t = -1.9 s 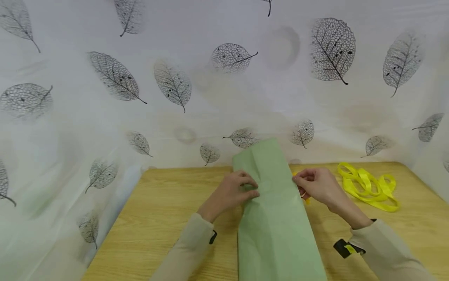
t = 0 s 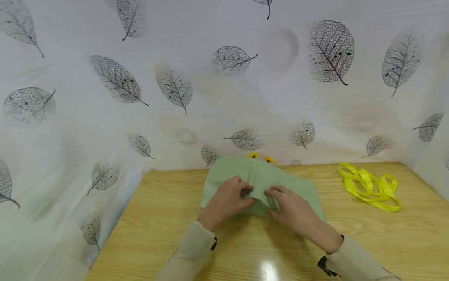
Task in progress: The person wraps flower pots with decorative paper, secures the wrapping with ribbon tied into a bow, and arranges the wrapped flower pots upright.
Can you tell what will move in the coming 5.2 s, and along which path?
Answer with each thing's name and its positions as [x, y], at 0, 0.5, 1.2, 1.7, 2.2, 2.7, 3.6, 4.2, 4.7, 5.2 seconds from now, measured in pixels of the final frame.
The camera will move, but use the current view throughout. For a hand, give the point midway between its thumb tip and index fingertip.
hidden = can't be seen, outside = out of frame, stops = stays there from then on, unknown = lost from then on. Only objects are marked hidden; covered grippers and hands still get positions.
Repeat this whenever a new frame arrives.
green wrapping paper: [261, 187] [260, 185] [262, 184] [257, 186] [258, 187] [260, 187] [259, 189] [258, 190] [254, 192] [253, 192]
left hand: [253, 196] [252, 197] [249, 195] [208, 187] [208, 193] [206, 191] [211, 186] [214, 181] stops
right hand: [266, 203] [262, 197] [255, 199] [249, 198] [244, 196] [238, 200] [237, 204] [249, 197] [254, 198] [259, 197]

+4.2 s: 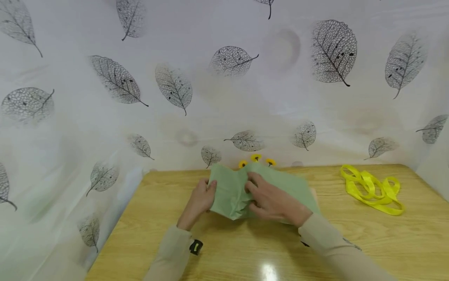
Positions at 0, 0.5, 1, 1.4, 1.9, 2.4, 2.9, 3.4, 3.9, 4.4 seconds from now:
pot of yellow sunflowers: [256, 162] [258, 162] [255, 163] [251, 164] stops
left hand: [214, 183] [212, 184] [214, 184] [216, 181] [225, 179] [235, 178] [239, 180] [247, 189] [251, 188] [249, 197]
right hand: [249, 198] [255, 200] [260, 199] [255, 203] [254, 207] [253, 206] [253, 202] [255, 202] [256, 192] [257, 199]

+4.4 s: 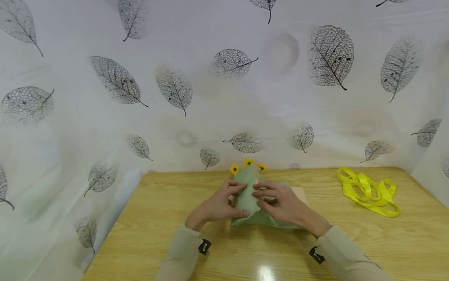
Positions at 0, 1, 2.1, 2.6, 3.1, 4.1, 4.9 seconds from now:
green wrapping paper: [253, 199] [256, 199] [273, 201] [275, 202] [277, 200] [278, 199] [274, 196]
left hand: [248, 198] [250, 201] [253, 201] [259, 203] [267, 208] stops
right hand: [255, 200] [257, 204] [313, 211] [310, 205] [305, 193] [300, 189] [280, 175]

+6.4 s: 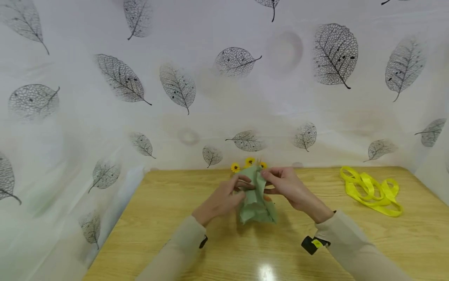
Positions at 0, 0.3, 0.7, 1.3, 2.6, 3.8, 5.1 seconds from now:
pot of yellow sunflowers: [250, 165] [260, 164] [260, 165] [258, 164] [259, 165] [254, 165] [255, 166]
left hand: [249, 189] [245, 176] [248, 184] [247, 184] [239, 190] [247, 210] [250, 202]
right hand: [260, 176] [254, 181] [255, 186] [257, 199] [257, 199] [256, 206] [260, 203]

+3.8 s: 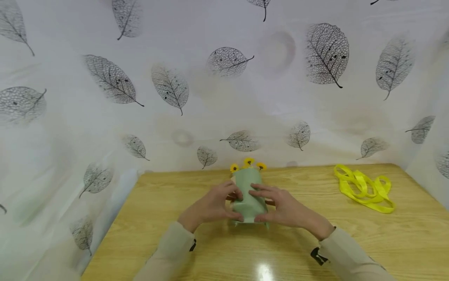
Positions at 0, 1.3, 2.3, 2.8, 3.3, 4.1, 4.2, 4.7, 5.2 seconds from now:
green wrapping paper: [248, 196] [249, 197] [254, 204] [255, 206] [255, 206] [256, 206] [256, 206] [258, 208] [261, 216]
pot of yellow sunflowers: [248, 165] [250, 166] [252, 172] [254, 173] [254, 172] [254, 173] [253, 172] [253, 176] [256, 180]
yellow ribbon: [364, 188] [364, 188] [364, 188] [364, 188] [360, 186] [354, 182] [349, 183] [344, 189] [348, 182]
left hand: [242, 211] [245, 203] [249, 217] [252, 214] [252, 214] [251, 214] [251, 214] [253, 217] [256, 225]
right hand: [251, 207] [255, 203] [261, 213] unknown

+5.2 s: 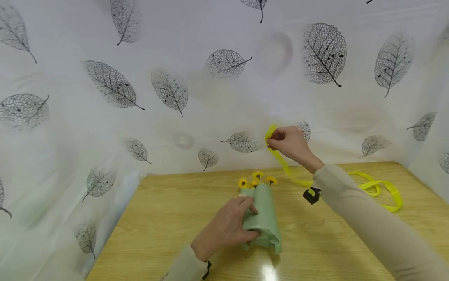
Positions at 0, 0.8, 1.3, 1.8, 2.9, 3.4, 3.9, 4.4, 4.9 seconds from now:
yellow ribbon: [347, 181] [338, 185] [338, 185] [338, 185] [333, 185] [334, 184] [312, 185] [312, 186] [293, 187]
left hand: [257, 226] [257, 225] [258, 224] [257, 223] [232, 191] [210, 206] [182, 198] [225, 202] [209, 202]
right hand: [267, 143] [250, 163] [268, 219] [265, 228] [260, 226] stops

